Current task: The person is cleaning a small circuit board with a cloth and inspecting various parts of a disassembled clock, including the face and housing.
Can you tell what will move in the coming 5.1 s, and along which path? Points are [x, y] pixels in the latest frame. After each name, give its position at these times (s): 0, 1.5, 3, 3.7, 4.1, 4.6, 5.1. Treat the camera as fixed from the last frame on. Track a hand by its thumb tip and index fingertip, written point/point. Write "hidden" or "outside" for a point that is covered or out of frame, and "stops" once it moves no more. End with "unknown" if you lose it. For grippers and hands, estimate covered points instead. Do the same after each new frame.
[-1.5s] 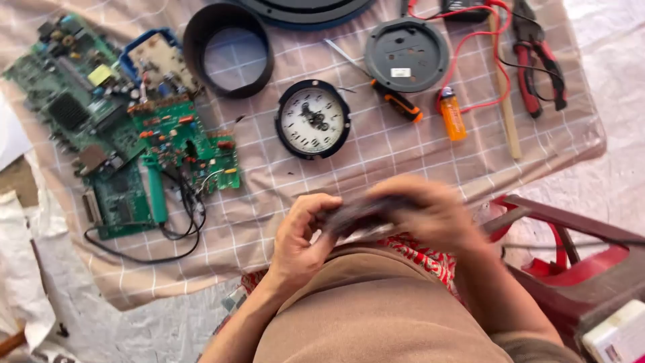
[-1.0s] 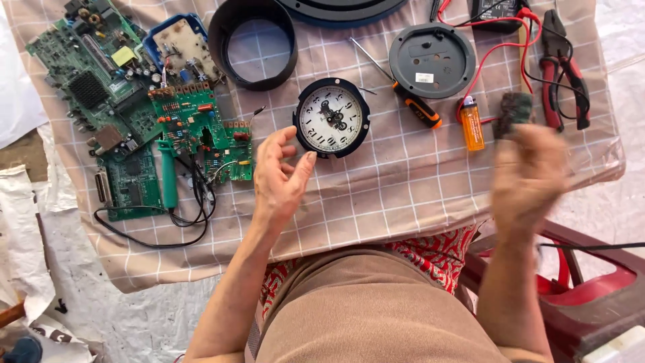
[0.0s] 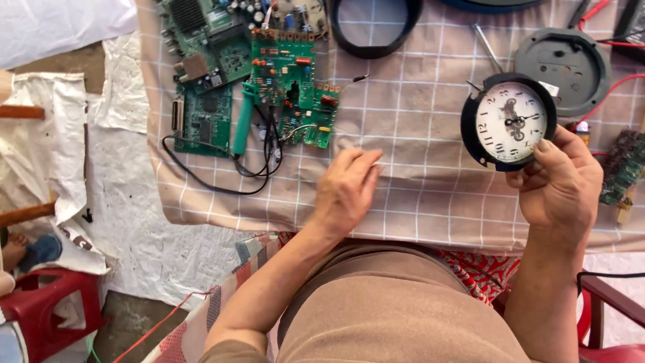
white clock face with black rim: [509, 122] [455, 107] [454, 108] [456, 108] [455, 115] [431, 143] [424, 143]
small notched green circuit board: [282, 66] [282, 66] [241, 91] [267, 110] [279, 115] stops
small green circuit board with white wires: [310, 119] [309, 121] [285, 148] stops
left hand: [377, 170]/[379, 152] [287, 144]/[279, 124] [244, 93]/[217, 89] [269, 104]/[231, 90] [319, 130]/[308, 110] [410, 139]/[414, 128] [397, 140]/[404, 130]
right hand: [536, 145]/[539, 127] [478, 127]/[495, 108] [476, 128]/[495, 107] [477, 127]/[494, 107] [482, 130]/[491, 114] [528, 135]/[536, 121] [594, 87]/[583, 95]

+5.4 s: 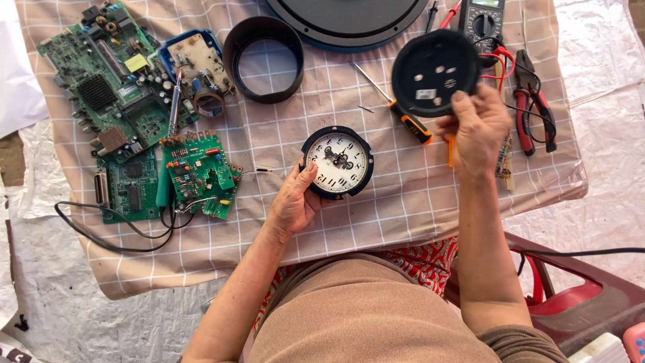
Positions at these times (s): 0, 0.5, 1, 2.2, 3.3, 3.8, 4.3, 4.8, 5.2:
white clock face with black rim: [337, 162] [338, 161] [331, 170] [331, 166] [382, 140] [417, 68] [423, 67] stops
round black clock back cover: [435, 74] [440, 79] [348, 154] [336, 163] [389, 137] [419, 64] [392, 60] stops
left hand: [313, 163]/[320, 154] [313, 163]/[321, 151] [287, 155]/[322, 149] [322, 172]/[325, 158] [386, 140]/[373, 116] [353, 204]/[355, 190] [342, 239]/[344, 225] [293, 196]/[295, 188] [307, 185]/[307, 181]
right hand: [457, 89]/[461, 87] [456, 96]/[462, 86] [389, 147]/[387, 137] [412, 84]/[414, 84] [398, 139]/[397, 140] [436, 62]/[435, 75] [414, 101]/[412, 98] [369, 106]/[370, 104] [367, 109]/[370, 105]

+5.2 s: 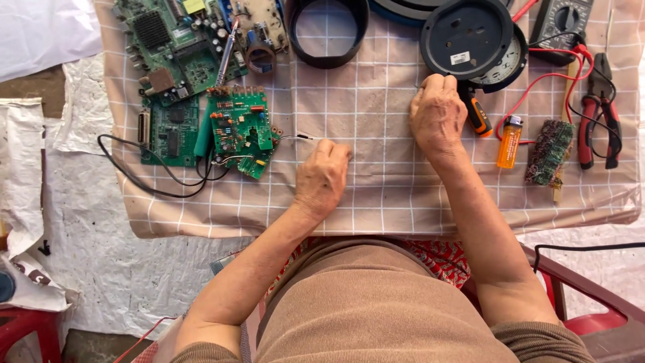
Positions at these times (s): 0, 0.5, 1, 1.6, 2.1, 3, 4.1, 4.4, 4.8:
thin metal pin: [422, 90] [422, 90] [420, 87] [407, 126] [394, 165] hidden [497, 105] stops
left hand: [347, 160]/[348, 157] [298, 165]/[303, 161] [325, 178]/[331, 171] [383, 176]/[390, 160] [389, 163]/[390, 160] [376, 169]/[377, 170] [293, 143]/[290, 140] [231, 125]/[201, 111] [257, 147]/[203, 111]
right hand: [422, 92]/[426, 89] [453, 123]/[450, 119] [425, 92]/[428, 90] [414, 152]/[409, 153] [408, 158]/[398, 160] [503, 94]/[506, 94] [401, 145]/[384, 156] [421, 139]/[421, 152] [574, 153]/[571, 136]

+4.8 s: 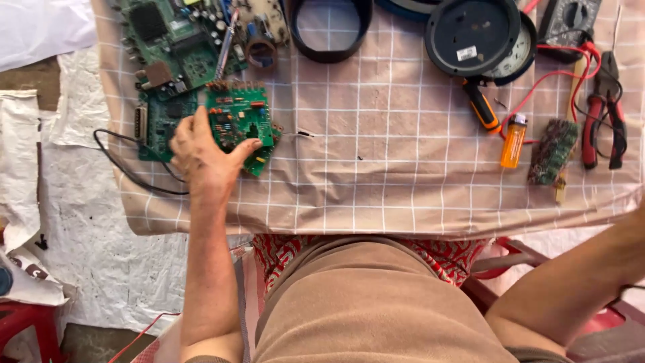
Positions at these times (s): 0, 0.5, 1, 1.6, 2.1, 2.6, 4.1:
dark green scouring cloth: [553, 152] [553, 152] [553, 152] [553, 152] [553, 152] [556, 139] [387, 185]
small notched green circuit board: [239, 116] [239, 113] [233, 101] [343, 94] [357, 105] [357, 109] [360, 119]
left hand: [256, 142]/[200, 104] [248, 134]/[207, 108] [245, 131]/[226, 113] [322, 106]/[320, 94] [345, 119]/[338, 99] [343, 121]/[338, 101] [379, 171]/[376, 156]
right hand: [579, 151]/[576, 134] [344, 155]/[344, 153] [297, 136]/[300, 135] [557, 133]/[561, 127] [536, 136]/[544, 132] [531, 146]/[566, 138] [384, 189]/[385, 163]

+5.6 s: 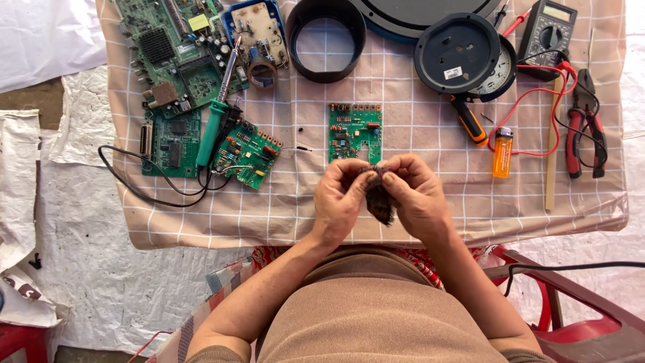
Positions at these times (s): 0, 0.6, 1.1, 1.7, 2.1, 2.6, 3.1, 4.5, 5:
dark green scouring cloth: [379, 196] [377, 175] [395, 160] [402, 115] [436, 80] [411, 100] [402, 106] [410, 100] [395, 97]
small notched green circuit board: [355, 133] [355, 133] [355, 133] [366, 133] [377, 97] [379, 104] stops
left hand: [373, 172]/[368, 165] [364, 161]/[362, 163] [350, 147]/[354, 153] [368, 121]/[356, 107] [355, 76]/[364, 67] [368, 78]/[376, 70] [379, 84]/[381, 75] [378, 83]/[388, 78] [378, 83]/[387, 78]
right hand: [382, 174]/[386, 165] [371, 163]/[374, 156] [384, 147]/[381, 139] [386, 108]/[387, 99] [419, 69]/[421, 57] [396, 96]/[399, 90] [391, 101]/[390, 96] [396, 100]/[395, 90] [391, 105]/[387, 98]

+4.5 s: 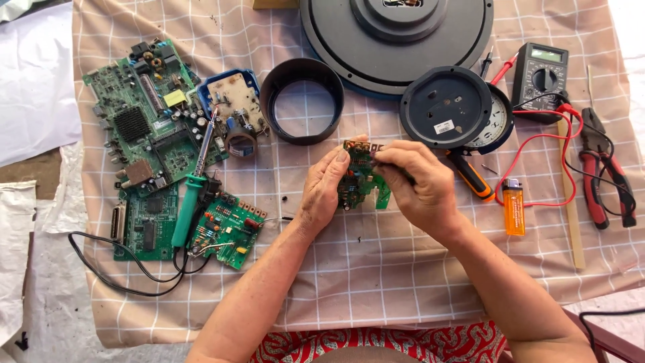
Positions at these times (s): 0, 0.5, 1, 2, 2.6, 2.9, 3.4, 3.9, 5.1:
dark green scouring cloth: [393, 167] [375, 165] [369, 167] [397, 159] [418, 151] [412, 152] [411, 151] [418, 146] [367, 154]
small notched green circuit board: [364, 174] [362, 175] [362, 173] [366, 174] [361, 169] [361, 168] [357, 165] [353, 163] [345, 155]
left hand: [356, 149]/[369, 140] [357, 148]/[367, 140] [351, 149]/[365, 136] [350, 156]/[368, 140] [345, 142]/[352, 130] [347, 146]/[360, 133] [345, 140]/[351, 127] [327, 144]/[341, 125] [326, 142]/[335, 119]
right hand: [379, 163]/[376, 155] [374, 169]/[368, 163] [370, 169]/[366, 161] [385, 156]/[385, 148] [397, 147]/[400, 139] [391, 149]/[392, 142] [390, 151]/[391, 141] [403, 144]/[400, 137] [364, 160]/[360, 155]

